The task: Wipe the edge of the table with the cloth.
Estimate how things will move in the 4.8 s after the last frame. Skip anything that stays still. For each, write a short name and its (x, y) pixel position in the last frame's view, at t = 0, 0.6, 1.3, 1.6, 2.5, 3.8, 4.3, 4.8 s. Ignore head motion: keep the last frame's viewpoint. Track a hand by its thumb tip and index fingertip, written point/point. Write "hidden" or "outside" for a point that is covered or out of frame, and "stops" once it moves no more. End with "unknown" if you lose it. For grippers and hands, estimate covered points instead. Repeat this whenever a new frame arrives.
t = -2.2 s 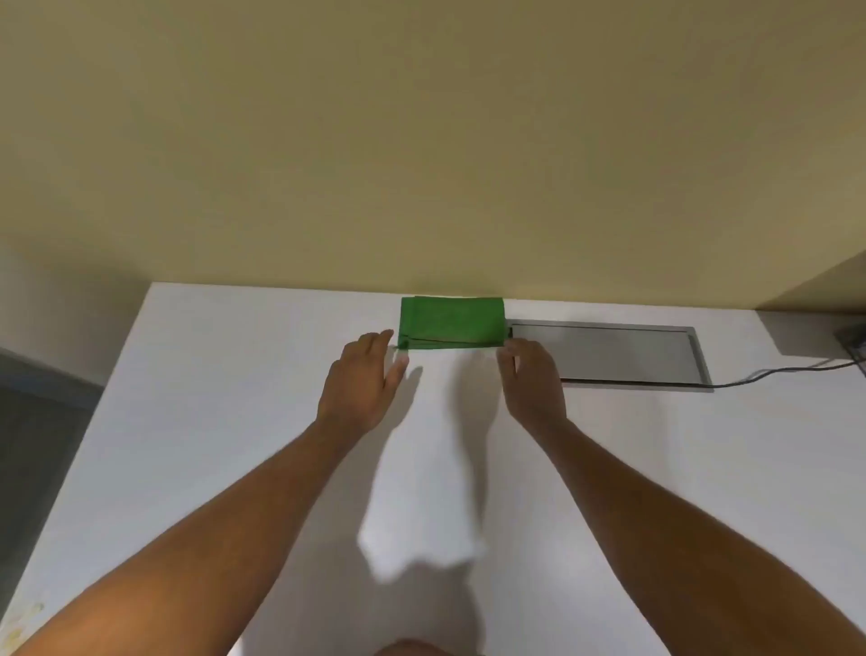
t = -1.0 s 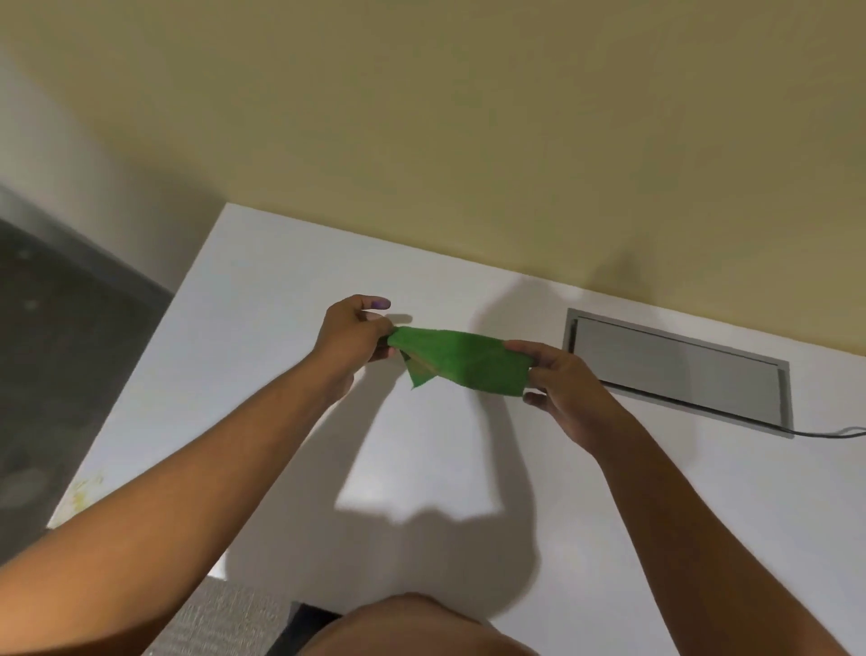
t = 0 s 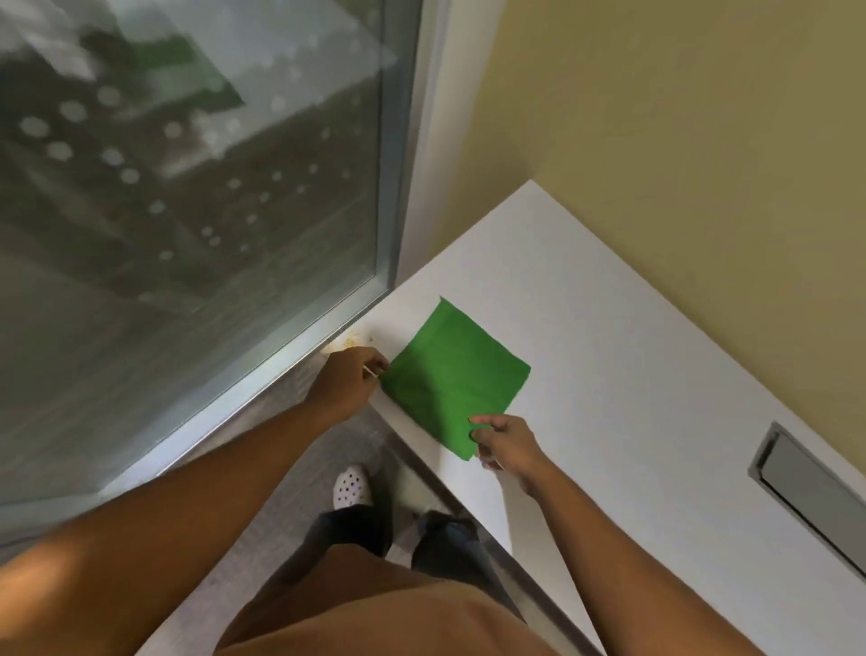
green cloth: (456, 377) (446, 372) (388, 330) (444, 328) (389, 333) (372, 376) (375, 375) (362, 353)
left hand: (363, 382)/(383, 373) (380, 429)/(359, 430) (393, 419)/(370, 423) (394, 420)/(367, 425) (414, 411)/(371, 424) (458, 442)/(422, 422) (470, 438)/(426, 419) (473, 438)/(424, 420)
right hand: (479, 438)/(474, 428) (414, 401)/(407, 360) (349, 342)/(331, 326) (418, 337)/(402, 317) (350, 330)/(354, 335) (373, 407)/(361, 402) (376, 411)/(368, 400) (329, 350)/(342, 334)

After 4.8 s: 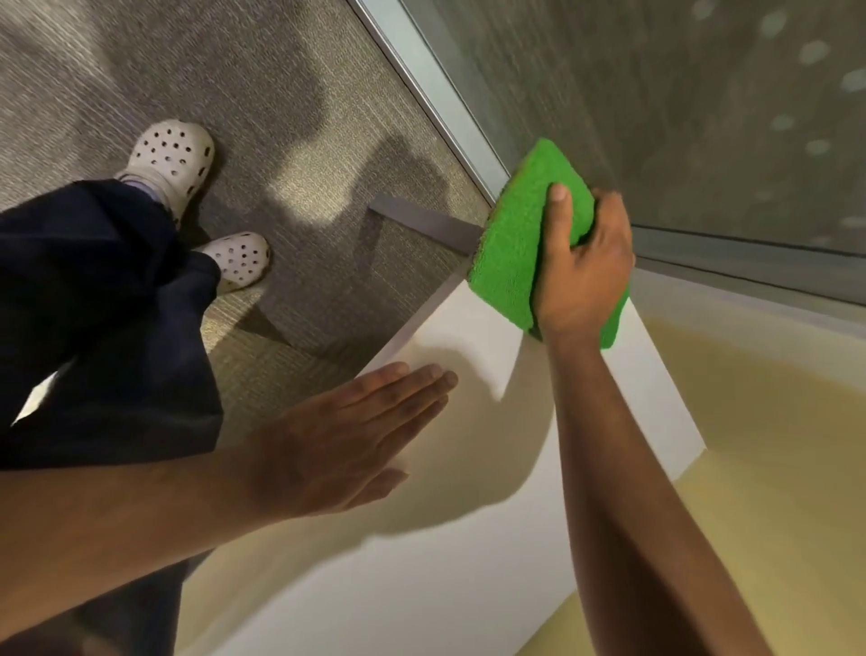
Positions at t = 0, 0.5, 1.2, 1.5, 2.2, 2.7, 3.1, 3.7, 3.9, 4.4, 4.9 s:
green cloth: (544, 248) (522, 270) (535, 250) (559, 232) (500, 279) (542, 214) (531, 209) (544, 211) (544, 215) (535, 224) (499, 304)
left hand: (407, 447)/(434, 369) (406, 449)/(434, 368) (406, 446)/(434, 368) (404, 449)/(433, 369) (405, 449)/(433, 372) (405, 452)/(436, 374) (408, 455)/(436, 377) (405, 452)/(437, 376) (403, 452)/(437, 377) (402, 454)/(435, 384) (408, 328)/(397, 274)
right hand: (568, 189)/(574, 206) (446, 258)/(526, 195) (477, 221)/(544, 159) (594, 181)/(571, 218) (469, 257)/(497, 206) (579, 163)/(555, 199) (489, 184)/(528, 144) (558, 158)/(553, 168) (518, 219)/(541, 176) (514, 213)/(583, 159) (451, 313)/(494, 257)

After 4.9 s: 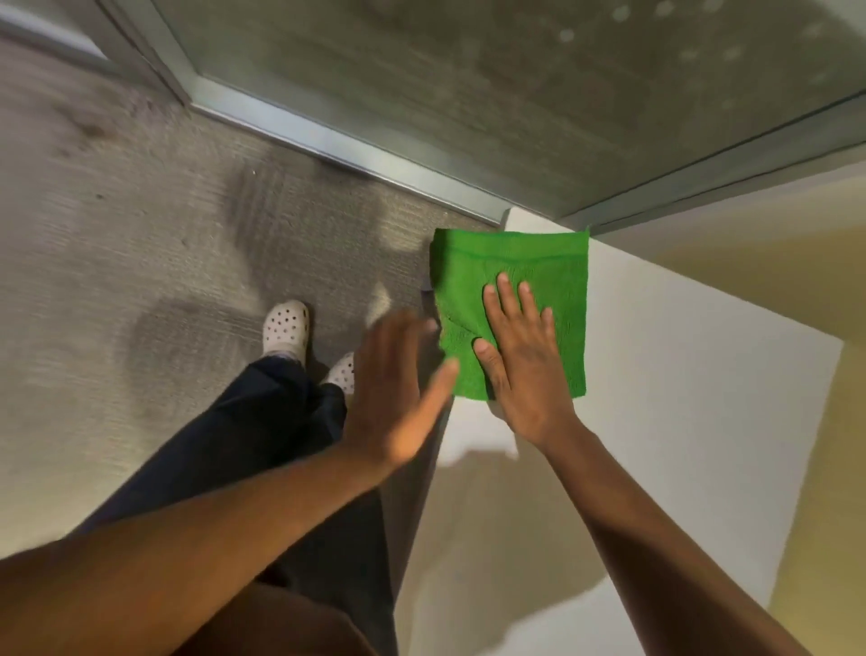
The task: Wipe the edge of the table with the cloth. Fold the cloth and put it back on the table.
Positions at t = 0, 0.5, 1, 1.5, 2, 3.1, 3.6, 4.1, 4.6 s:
green cloth: (510, 312) (530, 312) (617, 435) (554, 517) (561, 528) (518, 514) (579, 624) outside outside
left hand: (451, 358)/(430, 329) (497, 296)/(464, 260) (737, 509)/(629, 357) (575, 451)/(589, 416) (626, 482)/(630, 485) (541, 486)/(549, 457) (613, 591)/(612, 574) outside/(737, 655) outside
right hand: (480, 336)/(490, 284) (467, 366)/(522, 315) (548, 472)/(614, 472) (597, 564)/(614, 556) (611, 607)/(629, 589) (539, 575)/(554, 567) outside outside outside

